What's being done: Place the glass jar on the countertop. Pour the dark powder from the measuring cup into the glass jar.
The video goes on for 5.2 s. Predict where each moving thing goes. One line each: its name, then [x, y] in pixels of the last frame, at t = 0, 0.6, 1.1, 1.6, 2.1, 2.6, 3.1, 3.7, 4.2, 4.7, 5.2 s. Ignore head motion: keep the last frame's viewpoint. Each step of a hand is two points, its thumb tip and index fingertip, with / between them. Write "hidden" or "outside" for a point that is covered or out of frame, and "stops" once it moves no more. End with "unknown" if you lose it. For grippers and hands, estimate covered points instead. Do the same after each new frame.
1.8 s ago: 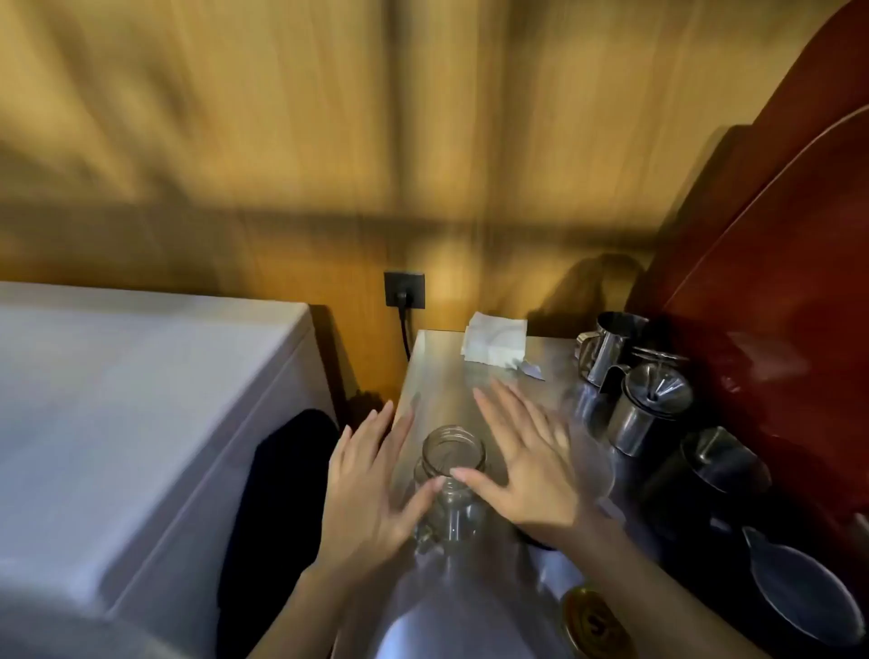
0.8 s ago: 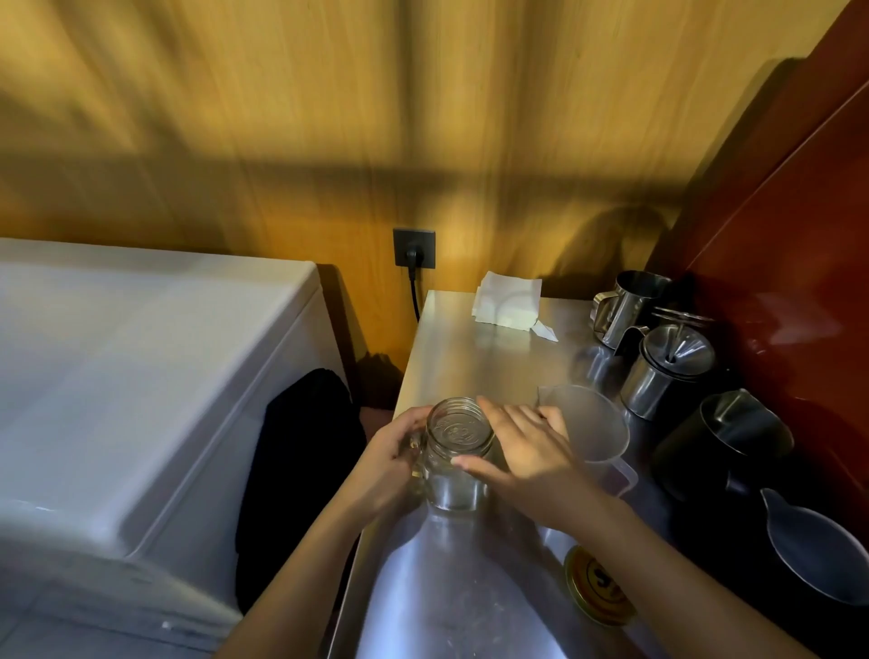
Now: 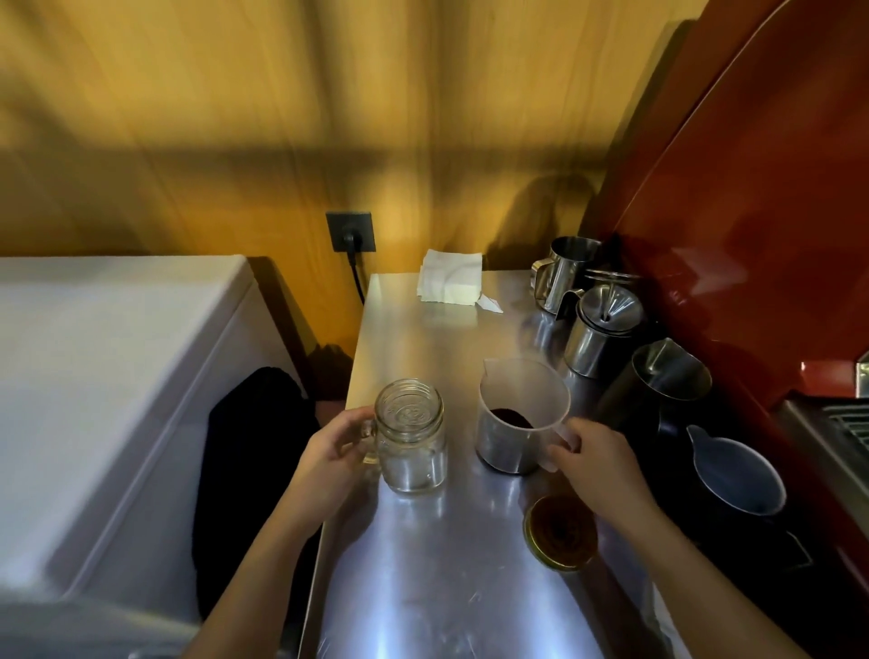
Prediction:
clear plastic measuring cup: [520, 414] [514, 401] [504, 365] [455, 361] [417, 371] [395, 378] [380, 376] [363, 385] [361, 376] stops
left hand: [369, 443]/[385, 412] [372, 451]/[371, 416] [436, 463]/[399, 387] [445, 452]/[402, 388] [442, 452]/[402, 387] [441, 450]/[404, 388] [440, 449]/[403, 384] [440, 445]/[401, 385] stops
right hand: [545, 445]/[570, 461] [548, 373]/[544, 379] [533, 307]/[525, 318] [448, 303]/[448, 299] [403, 328]/[410, 317] [386, 347]/[395, 329] [385, 346]/[392, 325] [385, 362]/[392, 341] [389, 364]/[400, 343] stops

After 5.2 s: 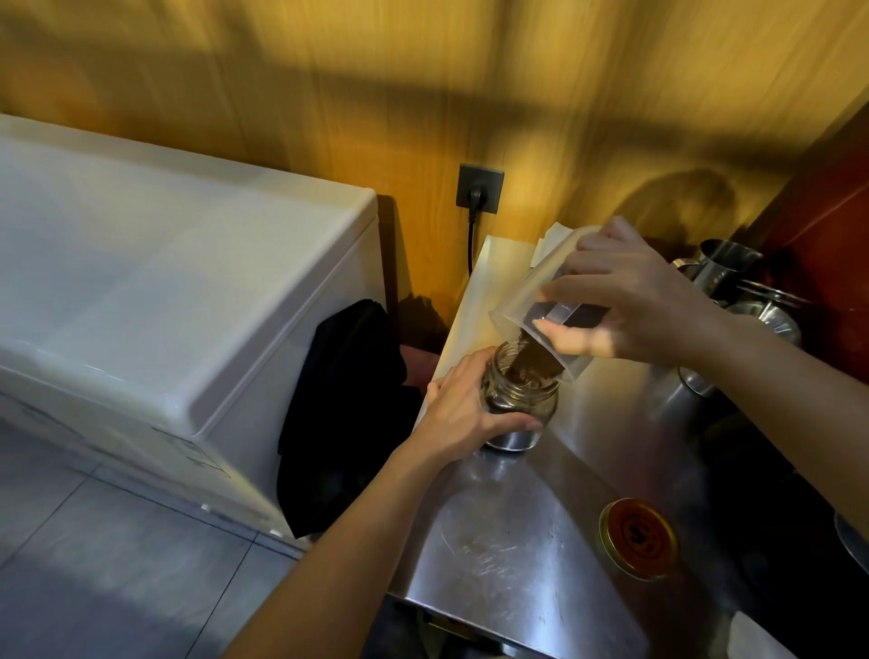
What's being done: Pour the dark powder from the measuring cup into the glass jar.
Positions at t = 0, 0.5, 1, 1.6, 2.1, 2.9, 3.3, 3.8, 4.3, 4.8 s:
right hand: [534, 319]/[543, 296] [539, 323]/[548, 306] [537, 317]/[549, 301] [535, 319]/[549, 308] [531, 322]/[545, 306] [531, 330]/[539, 311] [533, 330]/[539, 309] [538, 341]/[541, 319] [542, 357]/[536, 342] [550, 357]/[540, 337]

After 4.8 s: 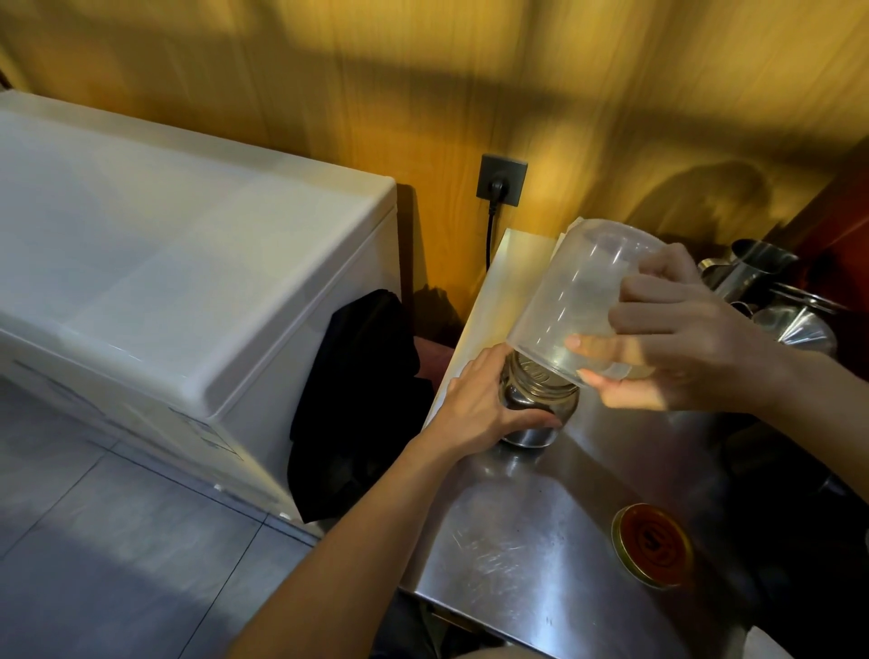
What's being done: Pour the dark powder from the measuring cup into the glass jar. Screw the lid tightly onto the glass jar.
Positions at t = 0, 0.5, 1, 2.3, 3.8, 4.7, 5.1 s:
glass jar with handle: [539, 398] [537, 393] [537, 391] [555, 420] [551, 430] stops
clear plastic measuring cup: [588, 300] [688, 304] [712, 369] [730, 414] stops
gold metal jar lid: [652, 545] [652, 545] [652, 545] [643, 541] [579, 392] stops
left hand: [564, 411]/[528, 345] [563, 418]/[528, 340] [557, 420]/[526, 345] [573, 459]/[553, 377] [574, 453]/[556, 373] [581, 457]/[559, 376] [582, 454]/[565, 372]
right hand: [571, 356]/[563, 335] [663, 313]/[669, 294] [707, 387]/[697, 396] [603, 545]/[638, 497] [557, 423]/[530, 370] [562, 420]/[537, 347] [570, 421]/[530, 360]

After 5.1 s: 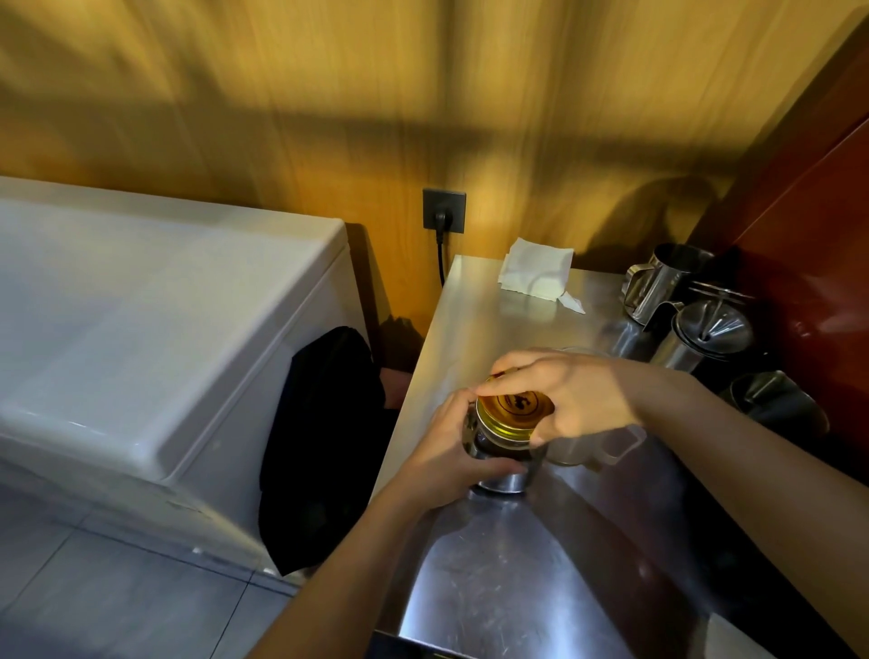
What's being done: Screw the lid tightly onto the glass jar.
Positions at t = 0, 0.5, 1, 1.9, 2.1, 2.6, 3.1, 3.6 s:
glass jar with handle: [504, 450] [504, 452] [504, 456] [507, 457] [506, 459] [505, 463] [504, 469] [499, 472]
left hand: [530, 466]/[505, 389] [531, 470]/[506, 391] [531, 465]/[507, 391] [532, 468]/[508, 395] [534, 470]/[510, 396] [530, 470]/[511, 397] [521, 484]/[512, 413] [535, 479]/[489, 414]
right hand: [512, 436]/[471, 381] [489, 445]/[490, 384] [472, 441]/[481, 371] [476, 428]/[488, 372] [487, 435]/[485, 384] [488, 452]/[467, 398] [485, 444]/[485, 398] [472, 431]/[486, 398]

